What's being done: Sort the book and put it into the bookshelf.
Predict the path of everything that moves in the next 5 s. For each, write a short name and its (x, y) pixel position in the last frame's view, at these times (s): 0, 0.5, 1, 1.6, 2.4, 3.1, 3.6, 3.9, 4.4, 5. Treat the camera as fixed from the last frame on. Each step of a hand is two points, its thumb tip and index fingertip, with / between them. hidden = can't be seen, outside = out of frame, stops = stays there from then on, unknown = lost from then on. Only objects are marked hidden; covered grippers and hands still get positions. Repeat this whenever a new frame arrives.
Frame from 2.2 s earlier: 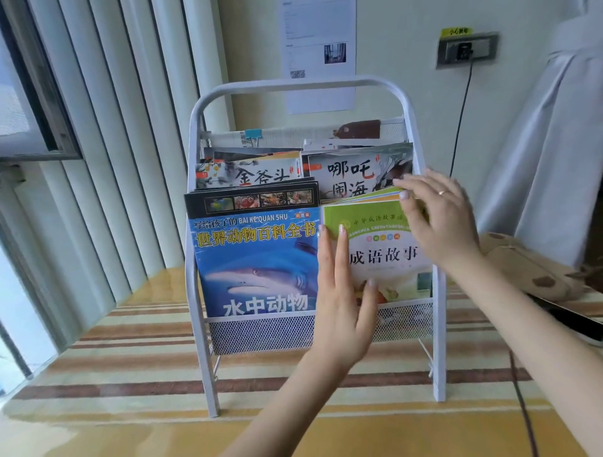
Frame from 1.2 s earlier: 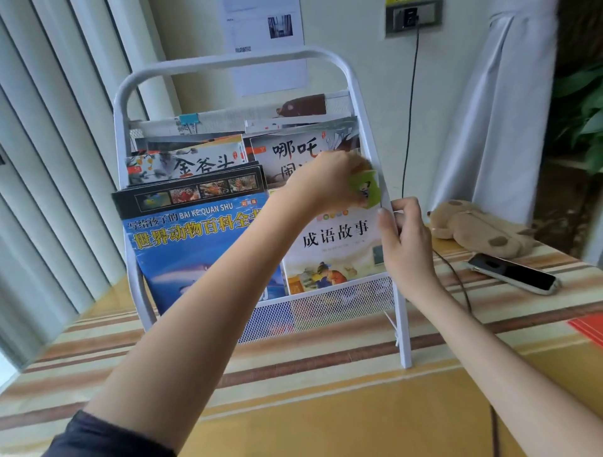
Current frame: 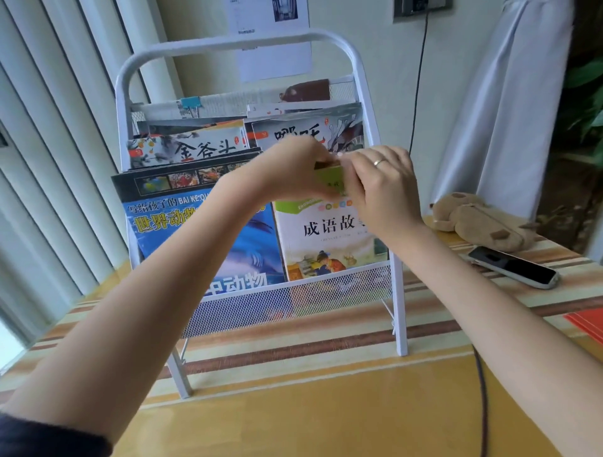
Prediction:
green and white idiom story books: (332, 236) (331, 239) (334, 233) (334, 234) (329, 238) (327, 237) (326, 237) (326, 237) (317, 234) (318, 234)
left hand: (342, 195)/(326, 178) (337, 210)/(342, 159) (343, 202)/(327, 171) (339, 210)/(326, 168) (359, 203)/(326, 159) (364, 200)/(338, 157) (364, 199)/(334, 155) (357, 198)/(339, 164) (310, 153)/(316, 160) (319, 147)/(318, 148)
right hand: (348, 156)/(347, 160) (363, 172)/(356, 182) (345, 154)/(341, 152) (336, 151)/(342, 163) (360, 125)/(358, 151) (371, 153)/(367, 158) (332, 142)/(335, 152) (346, 150)/(339, 144) (325, 150)/(319, 162) (328, 130)/(327, 158)

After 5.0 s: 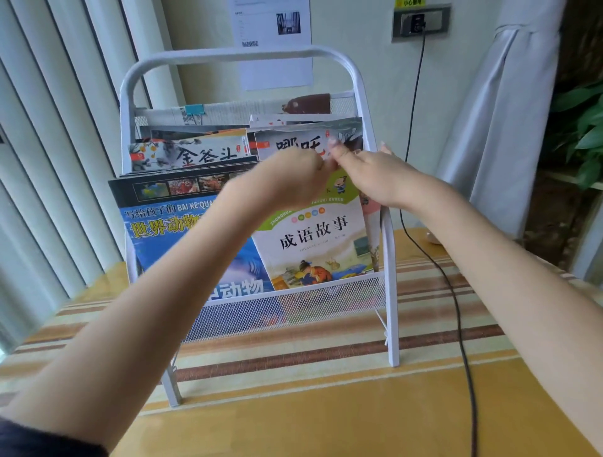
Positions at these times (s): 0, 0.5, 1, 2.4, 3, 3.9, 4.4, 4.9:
green and white idiom story books: (316, 243) (331, 247) (329, 252) (332, 247) stops
grey Nezha picture books: (305, 141) (305, 141) (305, 141) (321, 133) (318, 137) (318, 141) (299, 151) (307, 145)
white Golden Axe picture books: (191, 155) (191, 155) (191, 155) (162, 151) (200, 156) (162, 153) (163, 152) (210, 155)
left hand: (320, 159)/(319, 160) (369, 162)/(366, 157) (328, 182)/(316, 194) (233, 152)/(238, 137) (247, 148)/(263, 124) (241, 155)/(239, 133) (254, 149)/(249, 130) (257, 145)/(267, 122)
right hand: (330, 143)/(326, 169) (374, 151)/(357, 142) (340, 159)/(343, 179) (239, 139)/(245, 113) (246, 133)/(256, 124) (246, 121)/(250, 122) (292, 118)/(275, 114) (316, 150)/(304, 108)

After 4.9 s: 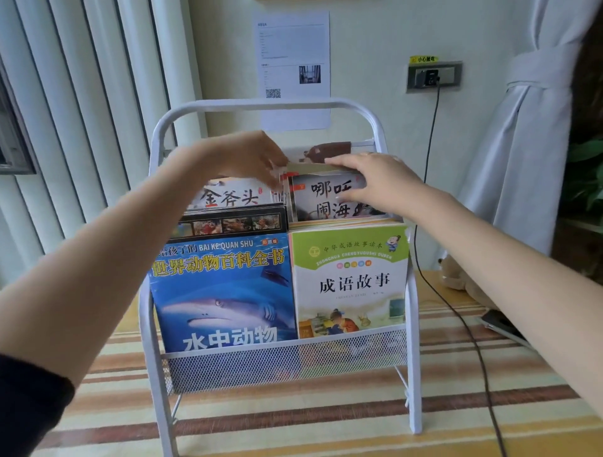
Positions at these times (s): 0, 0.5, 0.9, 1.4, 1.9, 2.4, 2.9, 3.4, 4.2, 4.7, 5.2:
grey Nezha picture books: (334, 198) (328, 198) (329, 198) (335, 193) (330, 188) (337, 195) (330, 197) (329, 199) (337, 195) (342, 188) (342, 188)
white Golden Axe picture books: (231, 196) (232, 199) (232, 199) (232, 199) (232, 199) (232, 199) (232, 199) (232, 199) (231, 196) (217, 196) (209, 194)
left hand: (277, 188)/(288, 165) (277, 187)/(284, 162) (297, 205)/(291, 169) (307, 194)/(303, 177) (298, 180)/(296, 167) (318, 199)/(331, 155) (331, 176)/(340, 159) (284, 191)/(291, 168) (243, 198)/(252, 176) (210, 180)/(221, 163) (196, 184)/(210, 174)
right hand: (335, 195)/(326, 154) (381, 216)/(370, 213) (378, 220)/(366, 226) (384, 219)/(371, 217) (379, 252)/(378, 244) (379, 251)/(372, 259) (395, 245)/(382, 231) (349, 176)/(347, 164) (261, 196)/(271, 173) (276, 180)/(267, 170) (227, 191)/(245, 179)

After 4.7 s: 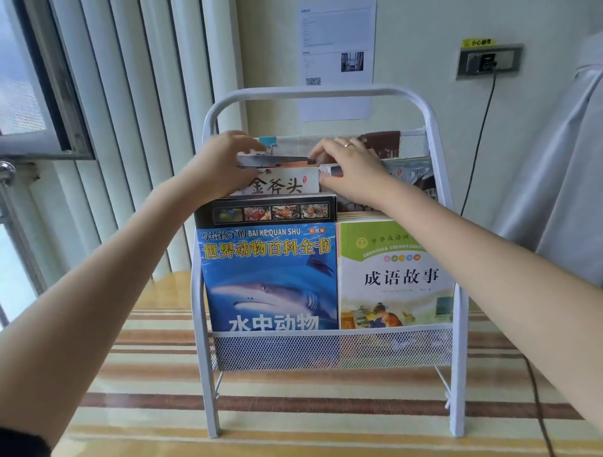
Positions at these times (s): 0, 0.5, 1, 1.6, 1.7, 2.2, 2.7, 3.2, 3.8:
grey Nezha picture books: (391, 184) (391, 184) (391, 184) (391, 184) (391, 184) (391, 184) (391, 184) (391, 184) (377, 194)
white Golden Axe picture books: (264, 184) (256, 182) (256, 182) (256, 183) (256, 184) (252, 185) (265, 178) (270, 183) (287, 184)
left hand: (258, 168)/(268, 152) (245, 172)/(258, 163) (220, 162)/(234, 167) (168, 132)/(208, 138) (152, 159)/(173, 157) (213, 193)/(225, 205) (221, 191)/(221, 206) (233, 191)/(216, 190) (296, 162)/(287, 179)
right hand: (321, 170)/(313, 159) (274, 180)/(291, 168) (266, 188)/(267, 160) (249, 190)/(251, 160) (240, 189)/(249, 160) (224, 182)/(239, 166) (259, 172)/(245, 155) (270, 166)/(255, 149) (317, 175)/(329, 165)

